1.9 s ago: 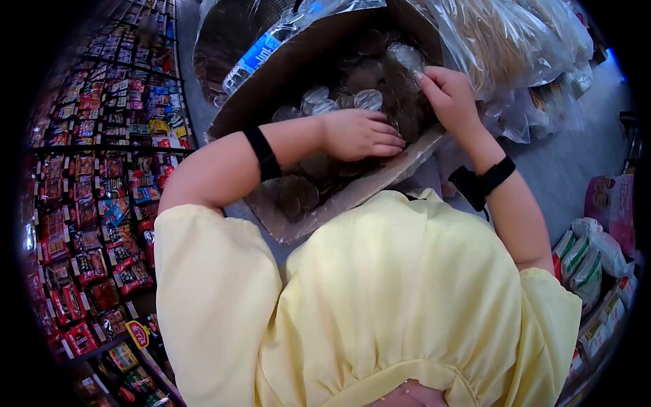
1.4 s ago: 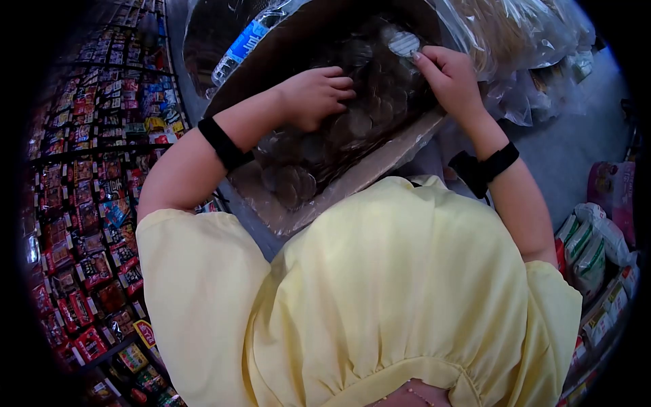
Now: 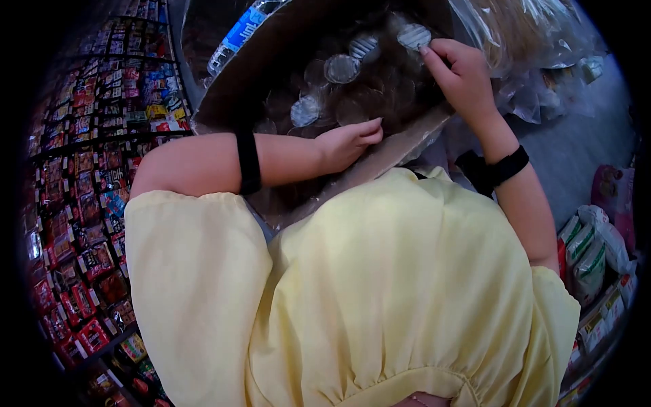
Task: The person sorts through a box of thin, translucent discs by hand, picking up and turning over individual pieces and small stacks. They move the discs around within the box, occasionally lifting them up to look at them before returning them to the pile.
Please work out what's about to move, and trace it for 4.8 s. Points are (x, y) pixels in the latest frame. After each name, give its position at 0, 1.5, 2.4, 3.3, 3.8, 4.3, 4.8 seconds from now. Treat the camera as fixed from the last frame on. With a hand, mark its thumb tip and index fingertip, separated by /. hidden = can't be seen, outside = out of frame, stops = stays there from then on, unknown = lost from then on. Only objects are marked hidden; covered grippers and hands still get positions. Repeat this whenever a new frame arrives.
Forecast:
small stack of translucent discs: (413, 38) (410, 43) (394, 44) (394, 37) (403, 29) stops
thin translucent disc: hidden (365, 92) (355, 42) (359, 56) hidden hidden hidden
left hand: (347, 152)/(357, 137) (347, 121)/(338, 113) (342, 51)/(332, 26) (323, 51)/(326, 31) (347, 37)/(317, 22) (355, 59)/(335, 45) (325, 47)/(316, 48)
right hand: (424, 49)/(429, 55) (420, 52)/(430, 56) (397, 35)/(403, 47) (388, 41)/(391, 18) (411, 64)/(410, 59) (411, 62)/(414, 60) (413, 59)/(416, 59)

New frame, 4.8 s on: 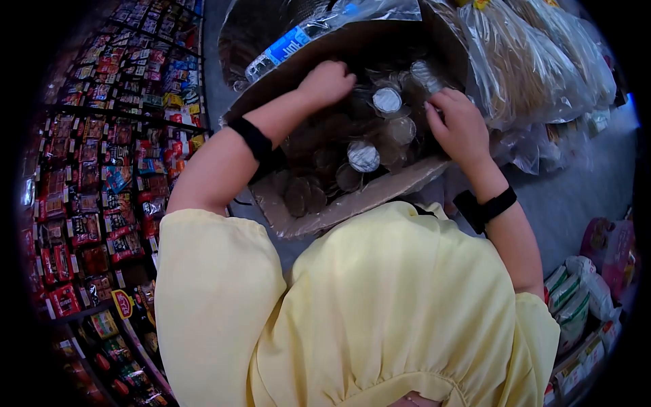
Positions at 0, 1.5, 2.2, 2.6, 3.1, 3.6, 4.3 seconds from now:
handful of brownish translucent discs: hidden hidden hidden (365, 93) (366, 117) (328, 89) (346, 128)
left hand: (355, 79)/(346, 77) (364, 75)/(356, 79) (359, 73)/(355, 82) (361, 84)/(362, 100) (343, 131)/(363, 105) (330, 98)/(334, 72) (330, 151)/(334, 119)

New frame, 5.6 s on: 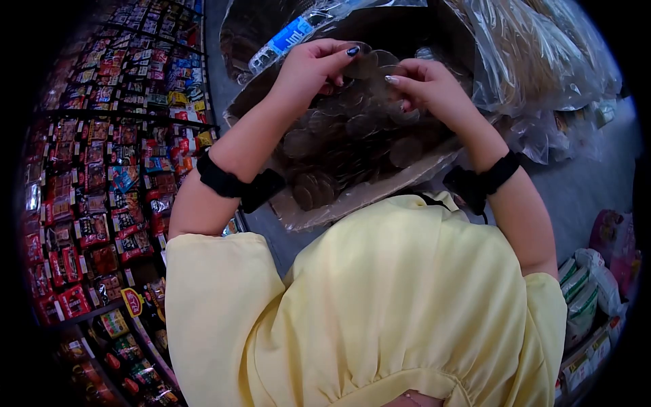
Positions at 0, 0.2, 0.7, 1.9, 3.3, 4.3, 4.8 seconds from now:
small stack of translucent discs: (384, 77) (390, 85) (396, 77) (379, 90) (426, 74) (441, 80) (465, 87)
thin translucent disc: (358, 61) (355, 83) hidden (355, 61) hidden hidden hidden
left hand: (352, 54)/(354, 53) (367, 78)/(365, 76) (387, 78)/(382, 75) (355, 60)/(359, 49) (366, 106)/(390, 93) (371, 66)/(374, 63) (398, 138)/(413, 135)
right hand: (389, 79)/(388, 83) (392, 76)/(393, 75) (396, 69)/(401, 66) (400, 90)/(399, 74) (424, 76)/(430, 67) (450, 87)/(448, 79) (483, 82)/(471, 81)

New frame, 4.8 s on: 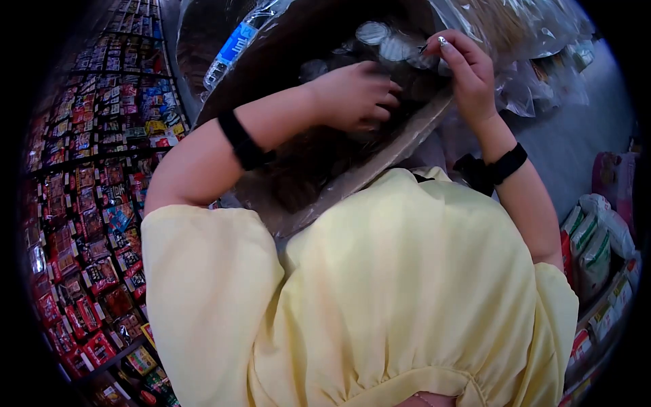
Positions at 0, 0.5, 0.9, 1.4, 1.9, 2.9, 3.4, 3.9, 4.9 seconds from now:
small stack of translucent discs: (425, 53) (434, 53) (437, 54) (441, 57) (440, 59) hidden hidden (438, 61) (398, 72)
left hand: (368, 122)/(384, 115) (415, 97)/(433, 91) (425, 96)/(437, 84) (387, 99)/(394, 76) (408, 70)/(408, 60) (422, 93)/(433, 84) (429, 89)/(433, 76) (414, 86)/(408, 64) (337, 96)/(348, 77)
right hand: (444, 42)/(430, 45) (455, 46)/(439, 45) (457, 49)/(443, 45) (453, 56)/(443, 52) (452, 59)/(445, 53) (446, 70)/(446, 64) (438, 70)/(439, 63) (448, 73)/(445, 66) (389, 69)/(394, 55)

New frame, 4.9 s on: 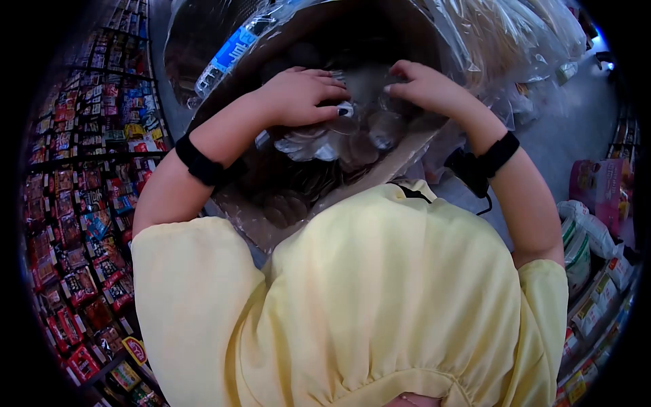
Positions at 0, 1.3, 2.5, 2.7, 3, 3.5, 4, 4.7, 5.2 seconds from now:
small stack of translucent discs: (395, 90) (393, 66) hidden hidden hidden hidden hidden hidden hidden
left hand: (333, 111)/(344, 92) (278, 82)/(288, 66) (232, 194)/(211, 174) stops
right hand: (387, 87)/(390, 72) (400, 48)/(389, 46) (303, 153)/(287, 154) (332, 120)/(308, 125) (350, 78)/(322, 88) (267, 177)/(252, 177) (282, 175)/(270, 159) (333, 98)/(306, 92) (246, 139)/(241, 116)

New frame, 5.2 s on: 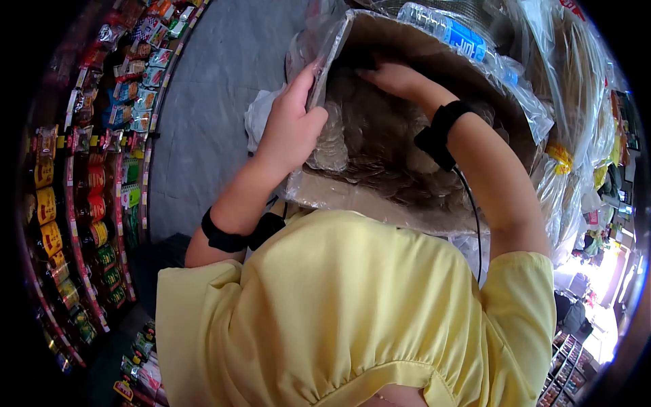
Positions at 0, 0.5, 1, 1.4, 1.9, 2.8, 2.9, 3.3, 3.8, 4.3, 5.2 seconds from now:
handful of brownish translucent discs: hidden hidden hidden (371, 90) (393, 90) hidden hidden hidden hidden hidden hidden
right hand: (355, 73)/(365, 52) (355, 73)/(360, 60) (351, 77)/(350, 52) (352, 77)/(347, 58) (396, 96)/(392, 86) (433, 96)/(430, 76) (376, 85)/(362, 62) (374, 60)/(371, 54) (472, 101)/(462, 87) (467, 101)/(466, 92) (367, 86)/(367, 72)

